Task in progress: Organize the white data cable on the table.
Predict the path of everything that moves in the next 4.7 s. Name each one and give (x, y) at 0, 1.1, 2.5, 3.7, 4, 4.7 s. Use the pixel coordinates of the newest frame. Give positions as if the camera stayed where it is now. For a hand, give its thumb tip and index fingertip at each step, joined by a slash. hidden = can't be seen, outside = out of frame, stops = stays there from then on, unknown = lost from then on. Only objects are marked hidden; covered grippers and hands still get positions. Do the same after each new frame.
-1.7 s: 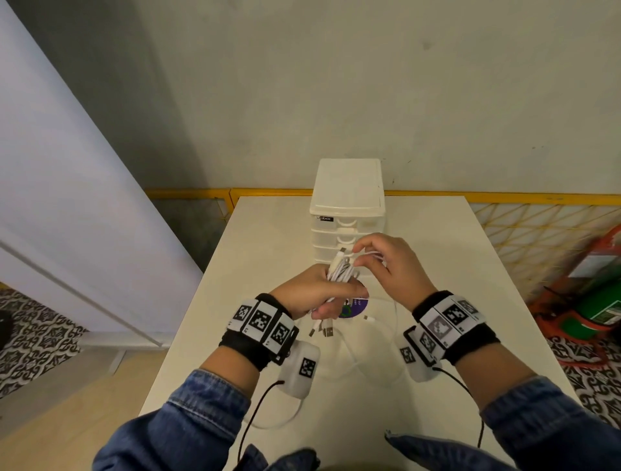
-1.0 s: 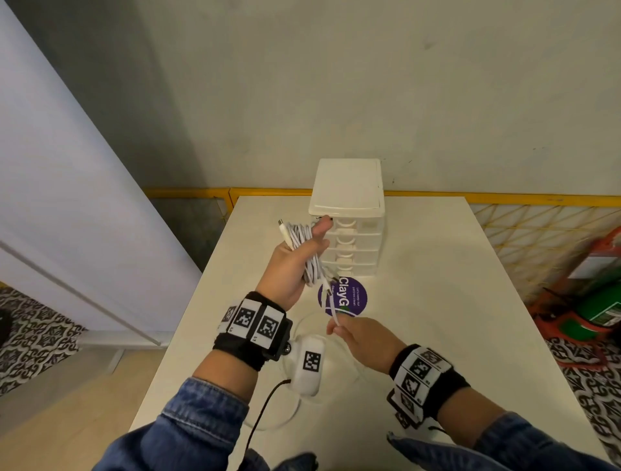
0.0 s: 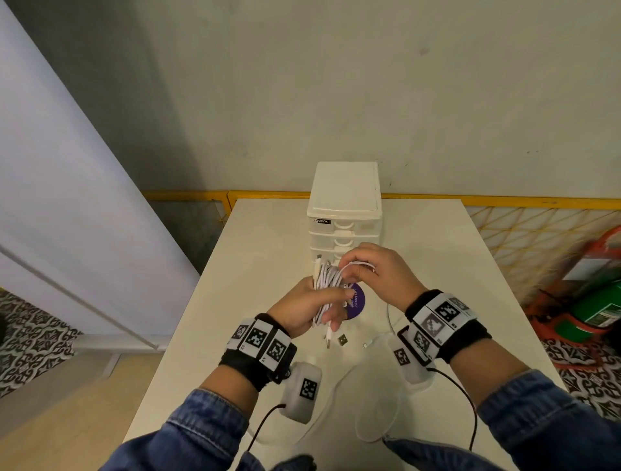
white data cable: (328, 282) (272, 253) (286, 251) (326, 260) (315, 253) (331, 249)
left hand: (353, 292)/(350, 303) (259, 216)/(272, 236) (276, 217)/(292, 233) (324, 234)/(321, 258) (316, 234)/(308, 276) (321, 242)/(330, 257)
right hand: (345, 269)/(338, 269) (328, 334)/(315, 323) (331, 322)/(323, 303) (348, 284)/(336, 282) (331, 280)/(318, 273) (358, 258)/(344, 244)

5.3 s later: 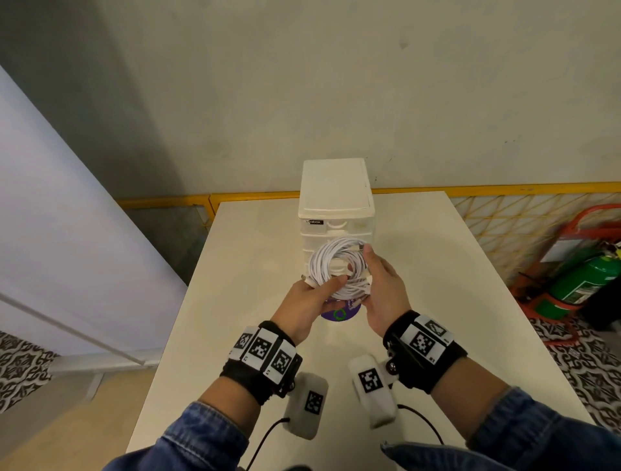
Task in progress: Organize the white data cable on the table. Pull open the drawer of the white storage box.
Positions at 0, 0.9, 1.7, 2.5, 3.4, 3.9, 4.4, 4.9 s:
white data cable: (339, 267) (332, 288) (378, 275) (388, 272) (386, 242) (383, 245) (377, 247) (376, 249)
translucent plastic drawer: (354, 262) (354, 262) (354, 262) (354, 262) (334, 269) (334, 274) (338, 293) (336, 299)
left hand: (343, 278)/(348, 273) (320, 250)/(335, 264) (363, 268)/(368, 264) (373, 274)/(375, 271) (341, 274)/(347, 273) (338, 279)/(341, 279) (344, 320)/(344, 319) (349, 326)/(344, 326)
right hand: (363, 246)/(353, 252) (342, 258)/(339, 262) (383, 232)/(381, 243) (382, 229)/(385, 229) (363, 204)/(364, 193) stops

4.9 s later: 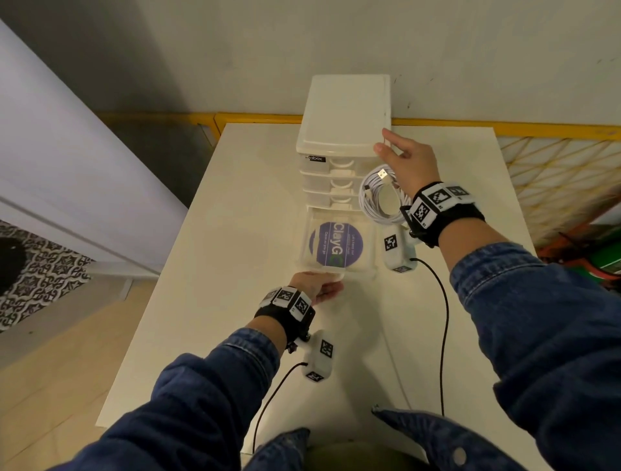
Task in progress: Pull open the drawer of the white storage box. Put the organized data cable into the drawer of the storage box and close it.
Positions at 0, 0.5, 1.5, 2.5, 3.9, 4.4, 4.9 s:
white data cable: (384, 195) (376, 194) (340, 228) (339, 236) (334, 235) (332, 230) (331, 229)
left hand: (341, 276)/(337, 275) (348, 218)/(339, 217) (324, 223)/(320, 224) (319, 218)/(317, 223) (283, 161)/(278, 154) (333, 129)/(302, 114) (287, 149)/(283, 152)
right hand: (376, 142)/(383, 128) (380, 143)/(381, 141) (353, 222)/(355, 208) (362, 256)/(350, 231) (329, 279)/(330, 228) (329, 273)/(325, 227) (329, 267)/(325, 223)

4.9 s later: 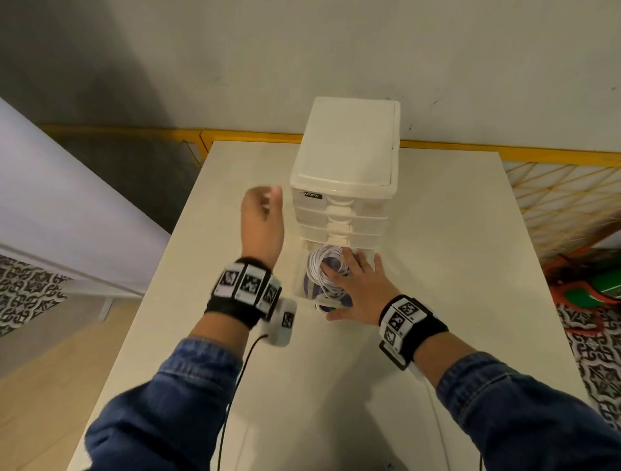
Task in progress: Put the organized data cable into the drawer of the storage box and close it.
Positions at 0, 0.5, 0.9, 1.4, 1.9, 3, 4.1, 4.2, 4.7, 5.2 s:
white data cable: (329, 271) (330, 271) (333, 273) (330, 271) (329, 269) (326, 257) (329, 250) (329, 250) hidden hidden
translucent plastic drawer: (332, 277) (332, 277) (331, 280) (330, 277) (331, 274) (330, 264) (332, 261) (332, 260) (336, 249) (342, 248)
left hand: (280, 188)/(275, 188) (314, 262)/(314, 245) (317, 263)/(315, 252) (282, 197)/(286, 202) (310, 158)/(297, 142) (314, 160)/(305, 144) stops
right hand: (326, 316)/(322, 263) (328, 317)/(331, 256) (324, 311)/(317, 263) (329, 312)/(314, 262) (329, 311)/(314, 265) (328, 284)/(325, 249) (346, 286)/(323, 252) (345, 282)/(324, 250) (351, 266)/(335, 247) (350, 255)/(375, 236)

